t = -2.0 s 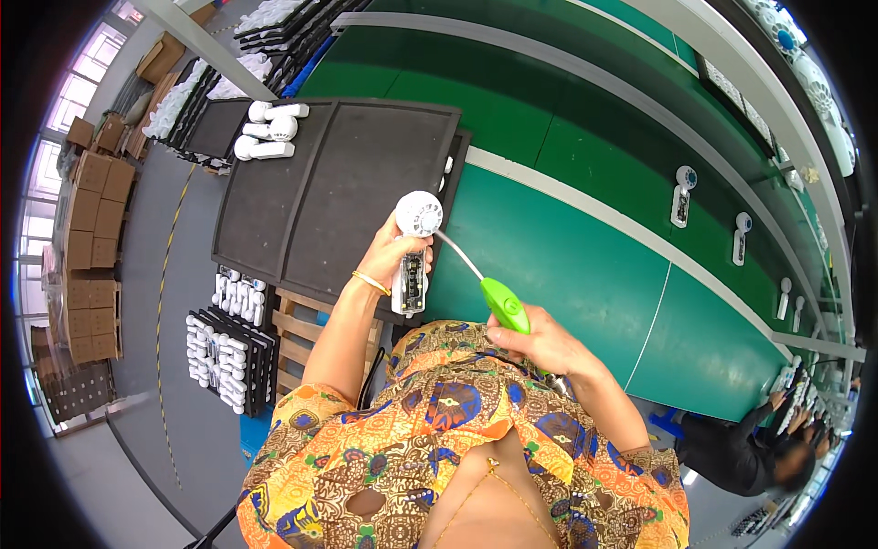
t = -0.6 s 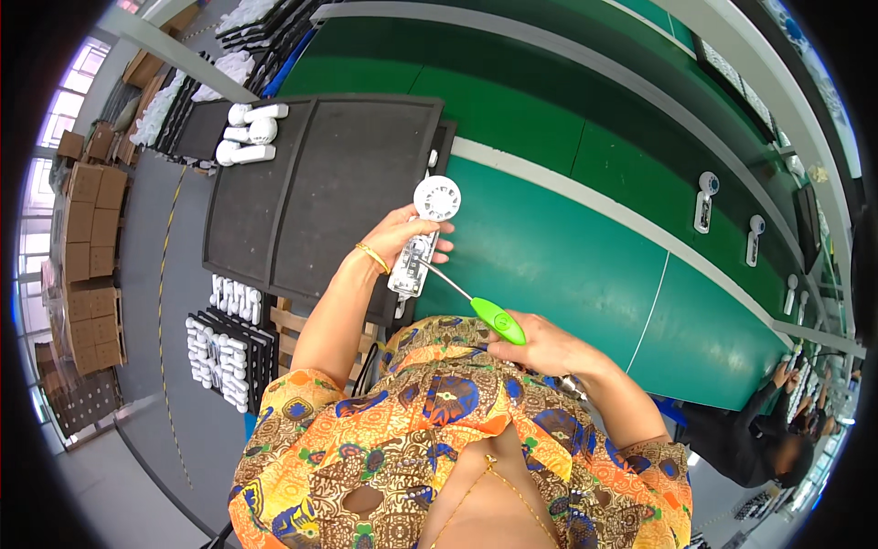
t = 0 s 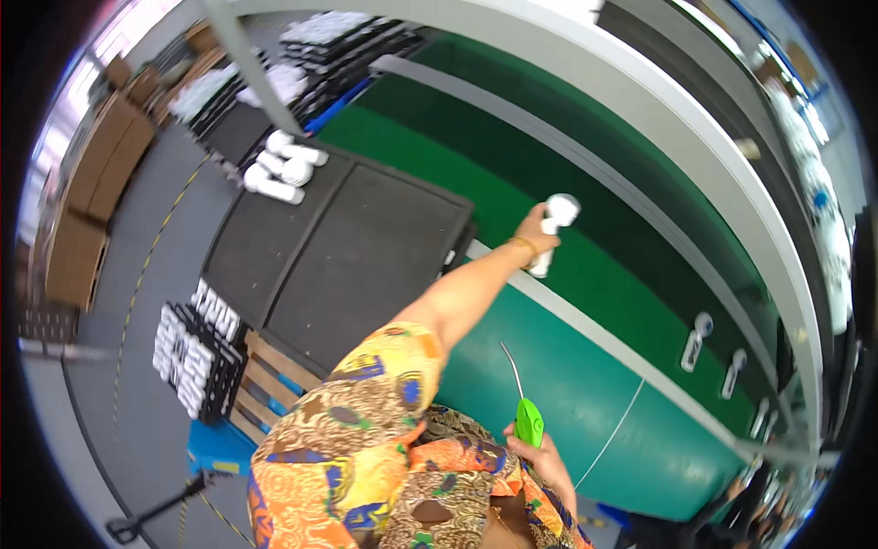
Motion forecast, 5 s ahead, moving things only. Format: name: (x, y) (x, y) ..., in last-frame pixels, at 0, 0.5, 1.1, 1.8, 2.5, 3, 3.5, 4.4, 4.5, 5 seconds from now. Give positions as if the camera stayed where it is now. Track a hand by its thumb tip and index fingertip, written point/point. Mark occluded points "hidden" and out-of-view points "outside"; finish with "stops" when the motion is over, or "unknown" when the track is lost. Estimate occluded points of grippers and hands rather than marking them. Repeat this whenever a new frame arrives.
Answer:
green air blow gun: (528, 420) (520, 396) (464, 401) (432, 401) (448, 395) (471, 398) (451, 425) (544, 408) (539, 409) (531, 400)
white handheld fan: (550, 233) (725, 375) stops
white handheld fan: (272, 185) (270, 176) (284, 205) (427, 341) (449, 372) (457, 383) (469, 393) (583, 310) (607, 283) (643, 277)
left hand: (554, 241)/(546, 214) (295, 170)/(281, 167) (282, 202)/(276, 190) (418, 305)/(410, 295) (425, 312)/(414, 277) (420, 310)/(415, 279) (432, 317)/(432, 298) (532, 277)/(537, 259) (556, 259)/(558, 240) (439, 160)/(444, 136)
right hand: (508, 440)/(507, 433) (497, 415)/(496, 407) (444, 423)/(451, 415) (424, 425)/(428, 416) (437, 431)/(443, 416) (456, 431)/(462, 415) (448, 448)/(453, 435) (514, 429)/(515, 431) (517, 427)/(517, 427) (508, 422)/(509, 416)

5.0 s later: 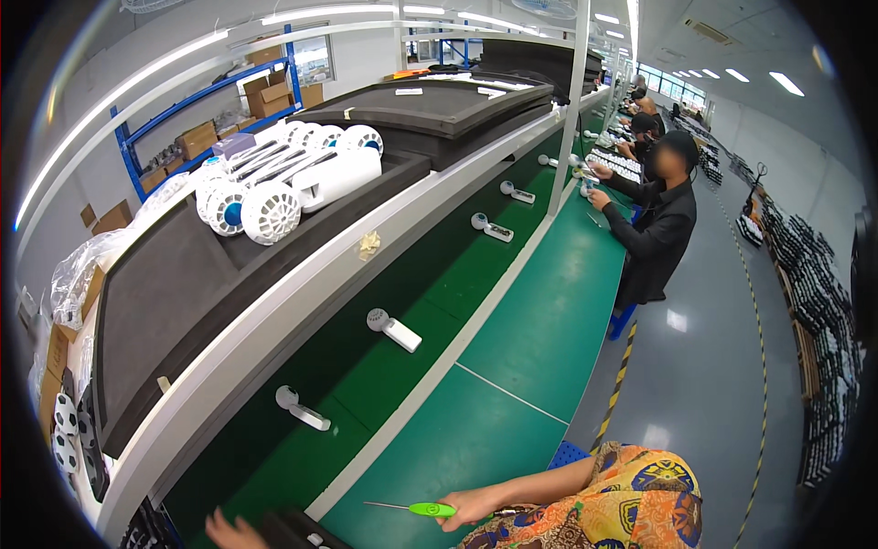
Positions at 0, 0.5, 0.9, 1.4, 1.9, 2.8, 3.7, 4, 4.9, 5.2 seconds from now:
green air blow gun: (431, 509) (423, 546) (414, 542) (433, 548) outside outside (420, 519) (419, 519) (439, 517) (430, 515)
white handheld fan: hidden hidden hidden outside outside outside outside outside (312, 433) (312, 428)
left hand: (236, 521)/(216, 513) outside outside outside outside outside outside outside (293, 436)/(280, 423) (224, 503)/(206, 497)
right hand: (447, 531)/(447, 525) outside/(429, 539) outside/(416, 539) outside outside outside (441, 540)/(440, 530) (440, 541)/(438, 530) (451, 538)/(451, 532) (439, 541)/(441, 534)

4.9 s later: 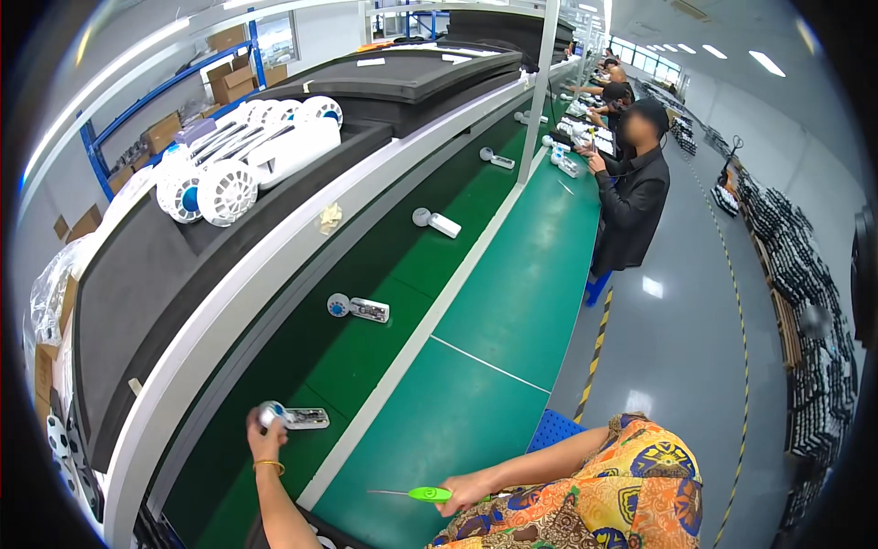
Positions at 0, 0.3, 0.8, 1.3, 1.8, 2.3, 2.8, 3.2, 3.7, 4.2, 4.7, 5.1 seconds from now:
green air blow gun: (429, 494) (420, 493) (401, 511) (409, 525) (424, 536) (422, 532) (414, 511) (423, 511) (453, 528) (440, 451) (440, 428) (419, 432)
white handheld fan: hidden hidden hidden outside outside outside (354, 541) (353, 542) (355, 533) (309, 464) (300, 416) (300, 416)
left hand: (278, 423)/(264, 411) (219, 501)/(202, 497) outside outside (349, 548)/(329, 548) (363, 540)/(340, 539) (364, 533)/(342, 532) (344, 534)/(343, 528) (341, 530)/(348, 521) (316, 461)/(298, 457) outside outside
right hand: (444, 515)/(443, 509) (433, 519)/(433, 512) (415, 533)/(415, 523) (425, 545)/(420, 535) outside/(435, 546) outside/(436, 540) (434, 538)/(433, 527) (448, 534)/(446, 525) (470, 535)/(463, 525) (450, 475)/(450, 467) (450, 444)/(444, 431) (435, 442)/(424, 429)

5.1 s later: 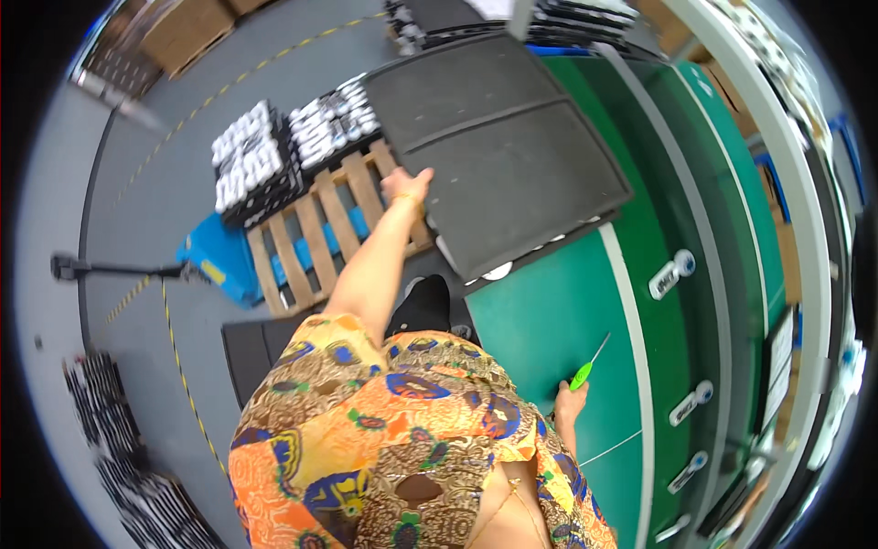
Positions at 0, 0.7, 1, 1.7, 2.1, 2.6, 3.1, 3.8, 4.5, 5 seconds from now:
green air blow gun: (582, 375) (591, 370) (585, 358) (572, 344) (559, 348) (517, 364) (521, 369) (522, 325) (546, 357) (540, 356)
black foam tray: (494, 148) (251, 265) (247, 347) (268, 371) (265, 361) (245, 324) hidden hidden hidden hidden
white handheld fan: hidden (441, 240) (441, 240) (441, 240) (441, 240) (441, 240) (435, 229) (494, 195) (554, 271) (553, 274)
left hand: (429, 173)/(404, 174) (242, 331)/(246, 335) (240, 397)/(245, 400) (266, 422)/(272, 430) (278, 401)/(268, 398) (360, 268)/(360, 251) (438, 230)/(412, 195) (492, 189)/(500, 185) (542, 262)/(551, 239) (536, 261)/(538, 248)
right hand: (565, 382)/(578, 379) (570, 381)/(578, 378) (565, 378)/(568, 377) (562, 359)/(564, 357) (544, 371)/(548, 371) (500, 375)/(510, 376) (502, 373)/(500, 378) (507, 332)/(498, 334) (517, 365)/(518, 368) (517, 367)/(521, 366)

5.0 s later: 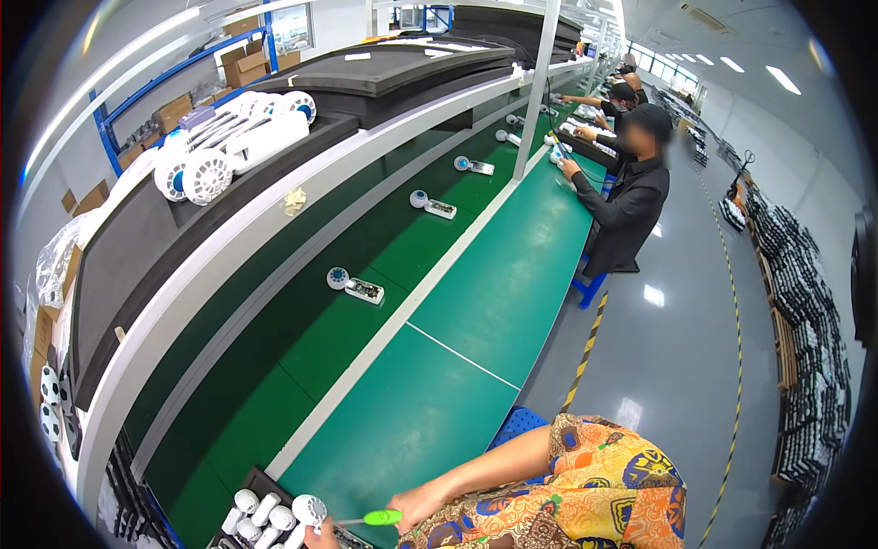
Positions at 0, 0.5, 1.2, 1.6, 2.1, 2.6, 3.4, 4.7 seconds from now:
green air blow gun: (381, 517) (388, 505) (391, 471) (393, 479) (414, 471) (404, 482) (399, 506) (405, 502)
white handheld fan: (324, 524) (333, 518) (309, 465) (361, 272) stops
white handheld fan: hidden hidden hidden hidden outside outside (357, 515) (361, 510)
left hand: (329, 521)/(320, 518) (328, 512)/(324, 509) (311, 463)/(305, 456) (277, 428)/(263, 420) outside outside (342, 509)/(318, 516) (344, 507)/(319, 506)
right hand: (401, 531)/(400, 523) (406, 520)/(410, 513) (397, 499)/(407, 495) (388, 493)/(407, 498) (413, 477)/(419, 489) (408, 493)/(415, 497) (407, 526)/(415, 513) (413, 520)/(418, 505)

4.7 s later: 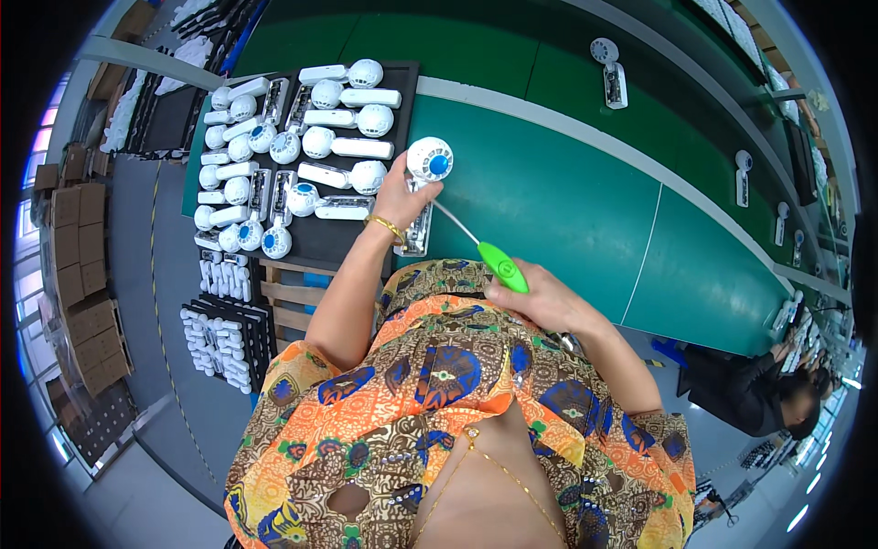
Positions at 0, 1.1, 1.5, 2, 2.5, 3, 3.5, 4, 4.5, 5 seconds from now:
green air blow gun: (502, 266) (529, 247) (525, 245) (485, 255) (445, 252) (457, 243) (470, 236) (456, 254) (500, 278) (496, 269)
white handheld fan: (420, 195) (489, 65) (515, 35) stops
white handheld fan: (329, 205) (329, 205) (329, 205) (319, 202) (335, 183) (379, 181) (391, 181) (396, 191) (418, 186) (421, 185)
left hand: (437, 186)/(418, 156) (501, 62)/(484, 45) (402, 160)/(396, 136) (322, 204)/(289, 205) (336, 146)/(344, 131) (378, 164)/(362, 130) (390, 164)/(378, 129) (397, 174)/(389, 137) (430, 180)/(420, 143) (442, 179)/(434, 151)
right hand: (488, 289)/(499, 280) (511, 265)/(512, 270) (507, 268)/(509, 269) (468, 282)/(475, 269) (437, 281)/(451, 259) (445, 281)/(458, 263) (458, 271)/(467, 255) (455, 282)/(466, 263) (488, 300)/(499, 280) (485, 303)/(503, 286)

